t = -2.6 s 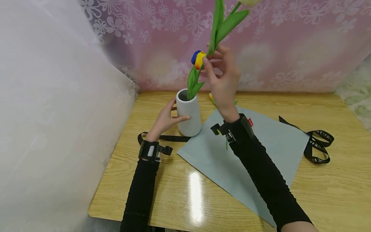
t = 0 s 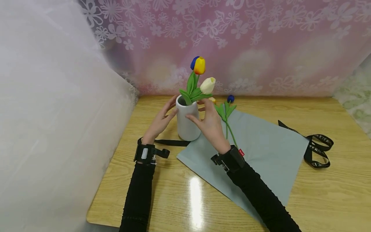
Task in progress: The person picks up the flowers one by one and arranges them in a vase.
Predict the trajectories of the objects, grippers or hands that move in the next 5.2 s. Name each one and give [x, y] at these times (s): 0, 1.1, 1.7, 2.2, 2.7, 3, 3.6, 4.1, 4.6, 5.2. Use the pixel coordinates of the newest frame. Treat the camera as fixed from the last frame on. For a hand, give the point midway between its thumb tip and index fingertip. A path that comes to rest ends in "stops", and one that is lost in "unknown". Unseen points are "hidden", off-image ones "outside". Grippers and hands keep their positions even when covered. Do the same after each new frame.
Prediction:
cream and yellow tulip: [225, 119] [225, 119] [225, 119] [225, 119] [225, 119] [225, 119] [225, 119] [223, 115] [229, 115] [229, 112]
right hand: [195, 107] [192, 103] [193, 107] [193, 105] [196, 104] [224, 89] [229, 117] [229, 126] [232, 125] [232, 123]

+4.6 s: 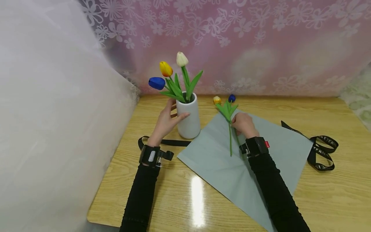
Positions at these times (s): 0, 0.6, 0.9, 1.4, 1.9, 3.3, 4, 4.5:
cream and yellow tulip: [230, 119] [229, 116] [229, 112] [228, 105] [228, 101] [224, 41] [207, 53] [209, 69]
right hand: [234, 126] [234, 123] [234, 120] [233, 113] [233, 109] [218, 61] [201, 74] [197, 86]

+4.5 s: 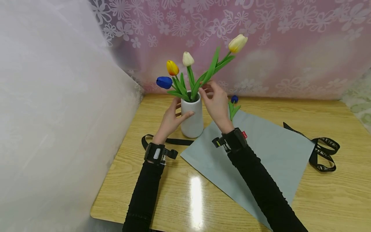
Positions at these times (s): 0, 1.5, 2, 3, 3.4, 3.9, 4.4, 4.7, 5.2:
cream and yellow tulip: [215, 69] [210, 75] stops
blue tulip: [232, 116] [232, 116] [232, 116] [233, 119] [234, 119] [235, 119] [232, 119] [231, 117] [231, 107]
right hand: [202, 86] [218, 87] [244, 88] [234, 123] [235, 123] [236, 123] [233, 121] [232, 119] [230, 109]

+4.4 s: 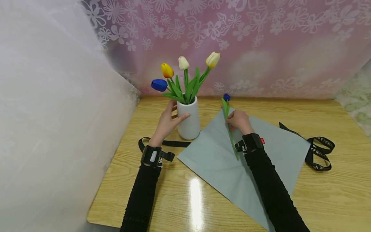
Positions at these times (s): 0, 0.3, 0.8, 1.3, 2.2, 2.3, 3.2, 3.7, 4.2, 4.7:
blue tulip: [227, 120] [226, 117] [226, 108] [226, 99] [225, 81] [224, 77] [213, 40] [200, 56] [193, 73] [190, 86]
right hand: [229, 122] [228, 119] [226, 110] [226, 103] [227, 89] [226, 86] [217, 54] [203, 73] [196, 91] [194, 98]

